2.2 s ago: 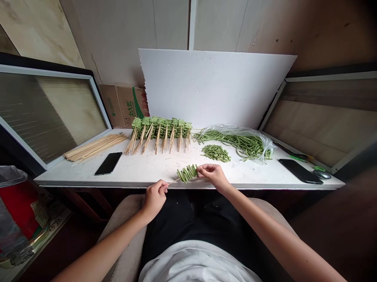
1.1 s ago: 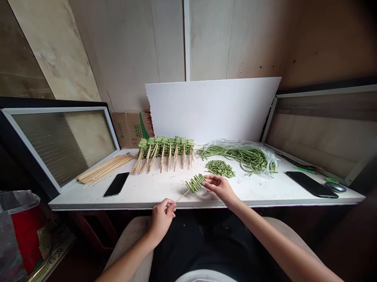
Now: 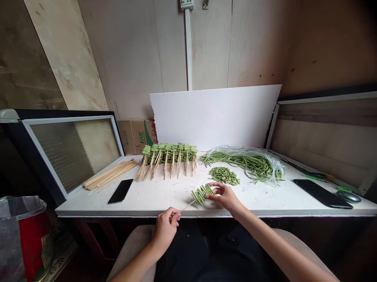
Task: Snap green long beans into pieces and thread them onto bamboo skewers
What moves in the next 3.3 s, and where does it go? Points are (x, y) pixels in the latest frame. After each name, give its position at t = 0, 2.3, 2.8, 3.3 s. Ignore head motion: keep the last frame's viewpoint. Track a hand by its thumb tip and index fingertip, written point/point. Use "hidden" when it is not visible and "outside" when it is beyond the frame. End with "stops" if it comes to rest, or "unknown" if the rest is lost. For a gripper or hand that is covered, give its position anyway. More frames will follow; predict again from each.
bamboo skewer threaded with green bean pieces: (200, 196) (149, 152) hidden hidden
left hand: (178, 212)/(180, 216) (152, 162)/(149, 162) (160, 160)/(159, 160) (178, 185)/(179, 186)
right hand: (206, 197)/(208, 186) (242, 182)/(240, 179) (247, 170)/(244, 167) (239, 163)/(233, 159)

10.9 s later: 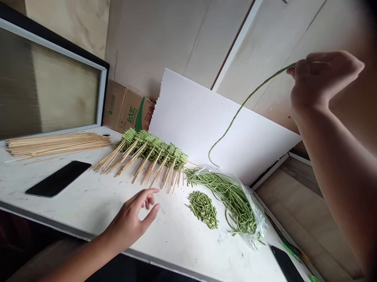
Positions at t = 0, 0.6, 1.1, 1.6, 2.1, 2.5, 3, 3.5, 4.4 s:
long green bean: (214, 139) (200, 121) (163, 194) (146, 240) (115, 254) (107, 260) (107, 259) (104, 258) (91, 253)
left hand: (156, 206)/(157, 193) (154, 183)/(156, 192) (120, 172)/(121, 176) (160, 209)/(163, 206) (186, 249)/(188, 239) (186, 253)/(188, 244) (180, 250)/(186, 249) (179, 251)/(181, 249) (167, 234)/(167, 240)

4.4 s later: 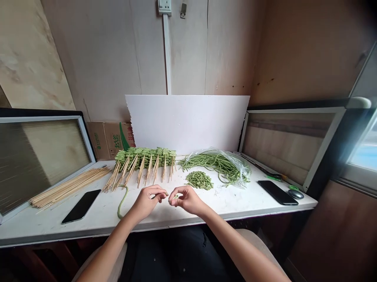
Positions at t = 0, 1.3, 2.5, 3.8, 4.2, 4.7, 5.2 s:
long green bean: (121, 216) (133, 209) (140, 201) (136, 199) (137, 203) (137, 205) (138, 201)
left hand: (165, 193)/(168, 197) (174, 196)/(173, 188) (168, 202)/(173, 209) (171, 193)/(171, 202) (173, 192)/(177, 192) (175, 196)/(174, 190) (172, 195)/(173, 190)
right hand: (169, 201)/(169, 200) (175, 192)/(175, 190) (176, 201)/(174, 202) (181, 186)/(181, 187) (185, 191)/(183, 191) (182, 186)/(181, 188) (177, 190)/(177, 190)

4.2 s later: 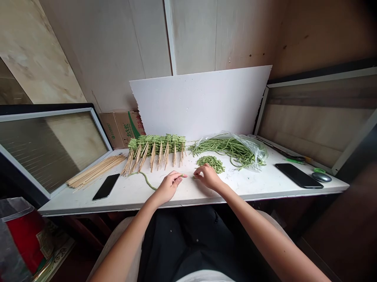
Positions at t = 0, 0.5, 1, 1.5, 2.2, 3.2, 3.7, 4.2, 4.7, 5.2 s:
left hand: (183, 177)/(188, 177) (186, 180)/(185, 175) (183, 179)/(184, 175) (183, 181)/(187, 185) (182, 176)/(184, 180) (181, 179)/(185, 177) (181, 181)/(184, 176) (183, 181)/(184, 177) (182, 182)/(187, 186) (179, 180)/(182, 184)
right hand: (196, 175)/(194, 176) (192, 171)/(192, 173) (188, 174)/(188, 175) (186, 179)/(186, 180) (196, 179)/(193, 179) (202, 182)/(200, 183) (194, 172)/(194, 174) (188, 175)/(187, 175) (188, 180)/(184, 182) (194, 168)/(195, 171)

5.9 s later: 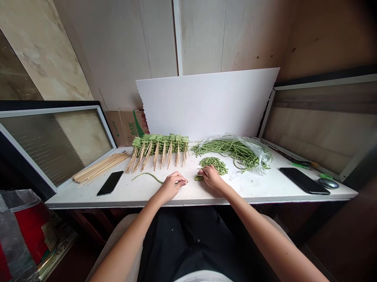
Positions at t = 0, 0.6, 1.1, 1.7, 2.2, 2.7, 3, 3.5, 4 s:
long green bean: (157, 180) (158, 181) (156, 178) (171, 201) (167, 209) (161, 211) (150, 212) (161, 200) (169, 199)
left hand: (186, 182)/(189, 183) (184, 182)/(187, 172) (178, 176)/(182, 175) (180, 172)/(182, 171) (184, 173)/(188, 174) (182, 177)/(185, 185) (173, 165)/(177, 169) (172, 167)/(179, 164) (183, 175)/(182, 163)
right hand: (200, 170)/(199, 175) (187, 179)/(187, 183) (191, 171)/(189, 170) (188, 173)/(187, 172) (189, 173)/(187, 174) (186, 177)/(188, 182) (193, 169)/(194, 169) (198, 170)/(201, 176) (188, 172)/(185, 169)

